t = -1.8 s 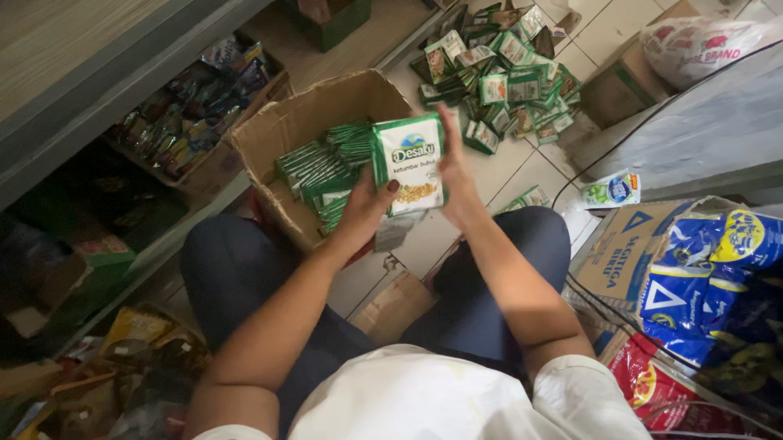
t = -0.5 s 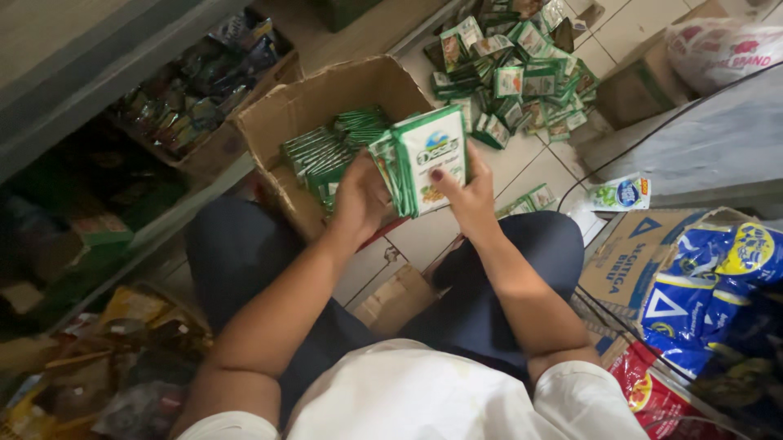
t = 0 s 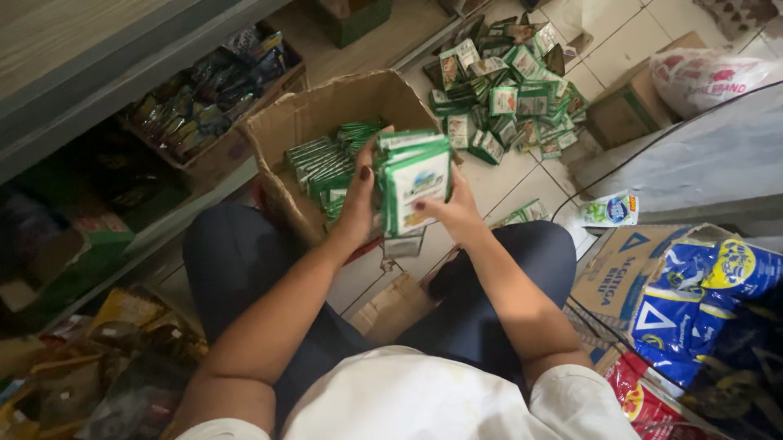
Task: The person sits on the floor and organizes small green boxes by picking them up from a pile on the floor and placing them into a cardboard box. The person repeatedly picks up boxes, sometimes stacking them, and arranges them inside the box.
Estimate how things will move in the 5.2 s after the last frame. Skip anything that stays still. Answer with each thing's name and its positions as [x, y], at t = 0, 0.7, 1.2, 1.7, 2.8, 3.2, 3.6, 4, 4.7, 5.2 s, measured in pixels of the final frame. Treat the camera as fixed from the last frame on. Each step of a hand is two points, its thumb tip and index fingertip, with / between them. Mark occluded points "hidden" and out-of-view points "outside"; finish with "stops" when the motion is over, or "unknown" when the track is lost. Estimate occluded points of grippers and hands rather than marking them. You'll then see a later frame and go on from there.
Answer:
stack of green Desaku seasoning sachets: [414, 183] [446, 155] [413, 175] [352, 146] [323, 201] [324, 193] [303, 183] stops
strip of green and white garlic seasoning sachets: [524, 216] [524, 216] [524, 216] [524, 216] [524, 216] [524, 216] [524, 216] [524, 216] [528, 223] [534, 202]
left hand: [368, 167]/[388, 129] [370, 153]/[379, 131] [353, 134]/[342, 101] [285, 160]/[258, 112] [263, 177]/[249, 173] [280, 174]/[273, 180] [292, 153]/[265, 139] [456, 236]/[471, 202] [465, 253]/[473, 232] [472, 264]/[476, 252]
right hand: [420, 201]/[424, 163] [471, 170]/[467, 145] [449, 172]/[435, 164] [362, 137]/[353, 135] [279, 179]/[293, 152] [292, 182]/[290, 167] [370, 135]/[365, 127] [506, 166]/[514, 158] [512, 222]/[546, 232] [520, 188]/[548, 193]

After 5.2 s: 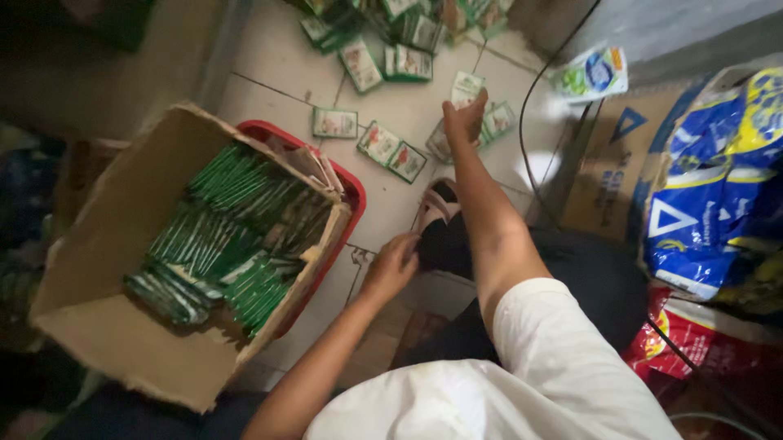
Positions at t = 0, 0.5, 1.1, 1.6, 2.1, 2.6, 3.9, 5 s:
strip of green and white garlic seasoning sachets: [469, 116] [375, 56] [192, 375] [259, 330] [144, 255] [104, 311] [119, 294] [133, 255]
left hand: [414, 256]/[414, 238] [385, 279]/[379, 228] [201, 253]/[121, 225] [84, 266]/[54, 217] [108, 258]/[102, 212] [154, 310]/[59, 255] [142, 277]/[109, 256] [128, 301]/[87, 266]
right hand: [446, 105]/[483, 91] outside [241, 381]/[65, 337] [605, 193]/[387, 82] [224, 155]/[243, 33] [199, 245]/[125, 224] [242, 227]/[182, 207] [285, 137]/[266, 112]

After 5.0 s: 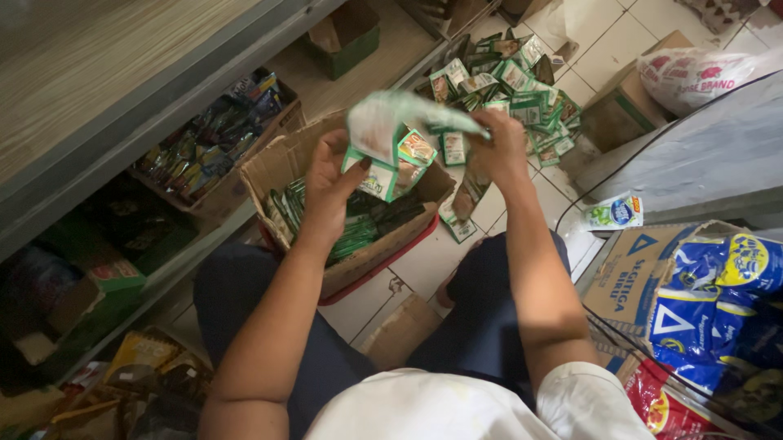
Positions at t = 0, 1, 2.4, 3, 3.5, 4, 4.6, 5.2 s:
strip of green and white garlic seasoning sachets: [394, 137] [356, 150] [392, 177] [364, 176] [366, 175] [340, 160] [381, 172] [392, 160]
left hand: [368, 163]/[354, 135] [315, 142]/[304, 127] [409, 189]/[408, 165] [349, 168]/[343, 156] [337, 147]/[336, 135] [308, 146]/[329, 135] [374, 167]/[370, 142] [384, 178]/[383, 160]
right hand: [468, 132]/[468, 114] [396, 180]/[412, 174] [410, 178]/[415, 167] [399, 201]/[408, 158] [404, 201]/[405, 174] [383, 198]/[385, 167] [399, 190]/[384, 171] [407, 177]/[414, 156]

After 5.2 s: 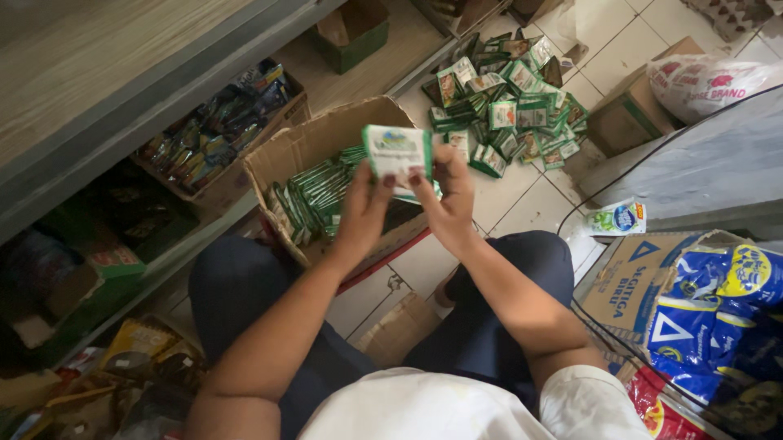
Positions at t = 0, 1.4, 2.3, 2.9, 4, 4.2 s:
strip of green and white garlic seasoning sachets: [399, 159] [383, 182] [334, 167] [330, 167] [373, 184] [374, 179]
left hand: [390, 177]/[390, 159] [346, 154]/[363, 177] [286, 144]/[318, 129] [278, 146]/[309, 124] [356, 155]/[371, 167] [355, 148]/[373, 163]
right hand: [414, 177]/[421, 156] [417, 182]/[415, 156] [366, 211]/[373, 178] [375, 222]/[385, 194] [410, 191]/[402, 182] [417, 180]/[424, 159]

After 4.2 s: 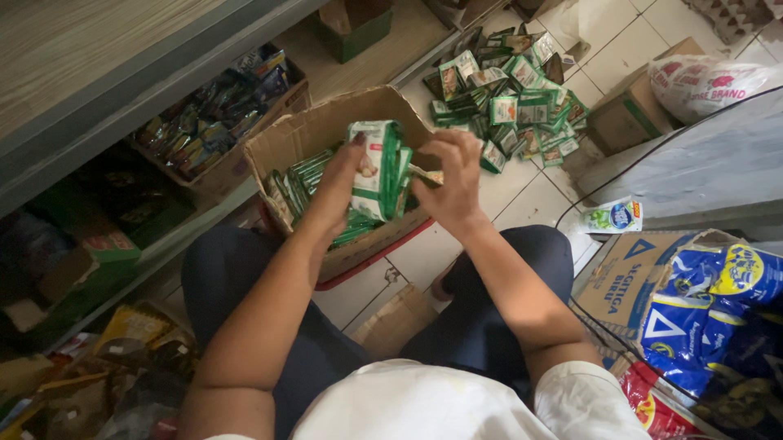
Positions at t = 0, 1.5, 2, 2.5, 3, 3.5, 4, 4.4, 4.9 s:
strip of green and white garlic seasoning sachets: [377, 170] [404, 167] [366, 194] [380, 183] [382, 169] [388, 171] [373, 183] [356, 179] [359, 180]
left hand: [359, 137]/[376, 154] [391, 167]/[392, 162] [352, 150]/[377, 151] [359, 144]/[381, 144] [359, 145]/[367, 130] [372, 159]/[369, 138] [371, 153]/[363, 146] [334, 141]/[344, 143] [342, 143]/[341, 139]
right hand: [421, 171]/[429, 150] [403, 191]/[398, 159] [394, 205]/[377, 191] [390, 201]/[391, 198] [395, 172]/[422, 114] [389, 178]/[408, 127] [371, 192]/[388, 146] [356, 207]/[378, 146] [359, 205]/[382, 151]

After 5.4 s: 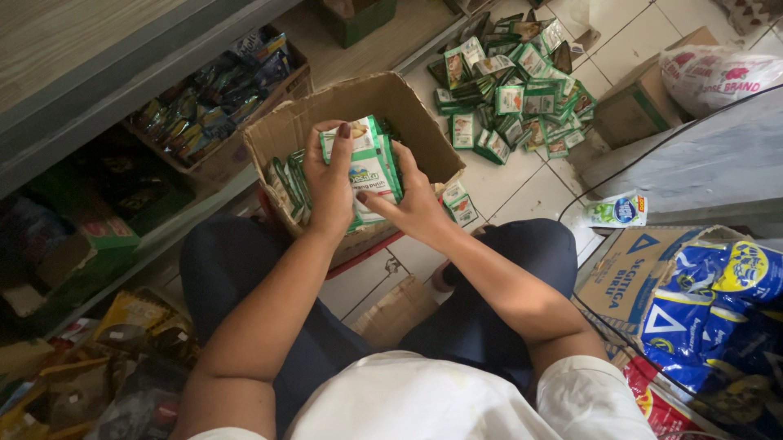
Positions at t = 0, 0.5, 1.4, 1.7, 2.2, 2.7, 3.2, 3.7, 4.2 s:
strip of green and white garlic seasoning sachets: [363, 171] [368, 170] [370, 167] [346, 216] [342, 229] [328, 221] [314, 213] hidden hidden
left hand: [343, 130]/[345, 130] [344, 128]/[348, 126] [253, 107]/[255, 93] [264, 103]/[268, 90] [254, 104]/[261, 90] [259, 98]/[266, 85] [281, 105]/[243, 86] [269, 136]/[259, 106] [266, 130]/[266, 112]
right hand: [363, 197]/[387, 142] [366, 193]/[386, 140] [375, 180]/[386, 131] [344, 225]/[336, 189] [320, 228]/[315, 220] [314, 242]/[306, 230] [320, 233]/[320, 190] [322, 226]/[316, 201] [315, 214]/[311, 185]

